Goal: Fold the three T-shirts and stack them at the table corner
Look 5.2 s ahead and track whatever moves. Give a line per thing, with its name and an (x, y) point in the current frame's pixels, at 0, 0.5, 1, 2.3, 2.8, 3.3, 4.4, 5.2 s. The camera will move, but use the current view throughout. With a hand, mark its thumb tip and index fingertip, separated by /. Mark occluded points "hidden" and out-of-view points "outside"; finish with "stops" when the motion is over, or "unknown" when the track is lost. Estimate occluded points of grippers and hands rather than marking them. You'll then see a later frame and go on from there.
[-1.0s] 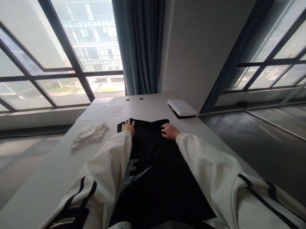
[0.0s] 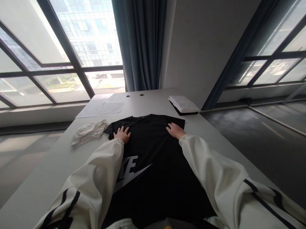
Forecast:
black Nike T-shirt: (152, 162) (155, 163) (148, 161) (142, 160) (142, 160) (143, 160) (146, 159) (148, 159)
left hand: (130, 132)/(128, 128) (131, 132)/(128, 128) (121, 132)/(117, 129) (115, 134)/(111, 129) (114, 134)/(114, 130) (113, 133)/(112, 130) (132, 138)/(137, 129) (134, 144)/(133, 134)
right hand: (168, 127)/(170, 124) (183, 130)/(183, 127) (154, 125)/(154, 122) (145, 123)/(146, 119) stops

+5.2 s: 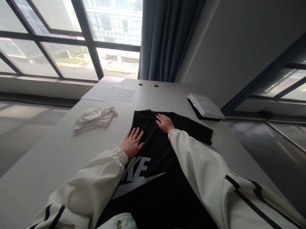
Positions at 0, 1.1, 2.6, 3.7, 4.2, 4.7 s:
black Nike T-shirt: (155, 161) (155, 162) (166, 164) stops
left hand: (142, 142)/(142, 130) (147, 118)/(143, 112) unknown
right hand: (156, 120)/(156, 116) (155, 120)/(155, 115) (205, 133)/(204, 132) (187, 131)/(183, 122) (179, 137)/(175, 129) (177, 138)/(172, 131)

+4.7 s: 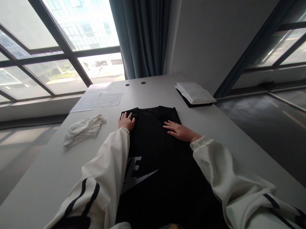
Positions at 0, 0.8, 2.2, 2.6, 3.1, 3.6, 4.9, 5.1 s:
black Nike T-shirt: (160, 159) (161, 160) (156, 160) (156, 159) (156, 159) (154, 157) (157, 160) (157, 160)
left hand: (134, 118)/(131, 113) (133, 119)/(131, 114) (142, 117)/(139, 111) (142, 116)/(137, 111) (142, 116)/(138, 111) (132, 120)/(127, 115) (134, 120)/(131, 114) (134, 120)/(131, 114)
right hand: (168, 132)/(162, 126) (176, 117)/(174, 113) (149, 117)/(148, 111) (151, 114)/(152, 108) (159, 112)/(161, 107) (160, 112)/(161, 107) (166, 118)/(167, 112) (165, 118)/(166, 111)

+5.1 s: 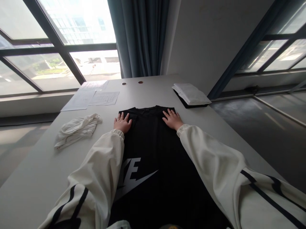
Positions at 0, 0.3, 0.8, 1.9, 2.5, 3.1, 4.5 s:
black Nike T-shirt: (154, 160) (154, 160) (152, 159) (154, 155) (152, 149) (149, 146) (148, 150)
left hand: (132, 119)/(128, 113) (131, 119)/(127, 113) (129, 120)/(126, 115) (141, 115)/(134, 109) (138, 110)/(132, 105) (134, 130)/(130, 121) (101, 168)/(103, 155)

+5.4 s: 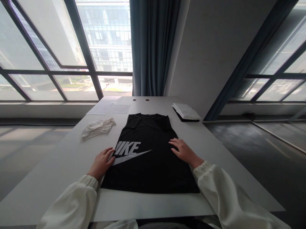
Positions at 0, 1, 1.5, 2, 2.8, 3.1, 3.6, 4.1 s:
left hand: (113, 157)/(115, 150) (113, 158)/(112, 157) stops
right hand: (171, 149)/(168, 143) (164, 134)/(163, 130) (190, 152)/(186, 150) (183, 155)/(182, 150) stops

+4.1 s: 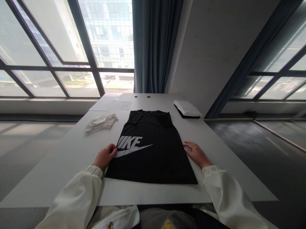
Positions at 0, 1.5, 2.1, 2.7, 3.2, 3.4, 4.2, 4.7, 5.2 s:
black Nike T-shirt: (151, 143) (151, 143) (148, 145) (148, 145) (145, 147) (145, 149) (151, 149) (158, 148) (157, 149)
left hand: (116, 149)/(115, 150) (117, 151)/(117, 152) (116, 155)/(117, 150) (117, 155)/(119, 149) (120, 154)/(121, 151) (120, 155)/(122, 153) (124, 161)/(130, 156) (138, 165)/(144, 162) (148, 166)/(151, 161)
right hand: (185, 149)/(182, 146) (185, 147)/(183, 144) (166, 142)/(166, 136) (165, 140)/(165, 134) (132, 124)/(132, 120) (126, 121)/(126, 118) (133, 115)/(133, 117) (146, 116)/(146, 116) (149, 123)/(149, 118)

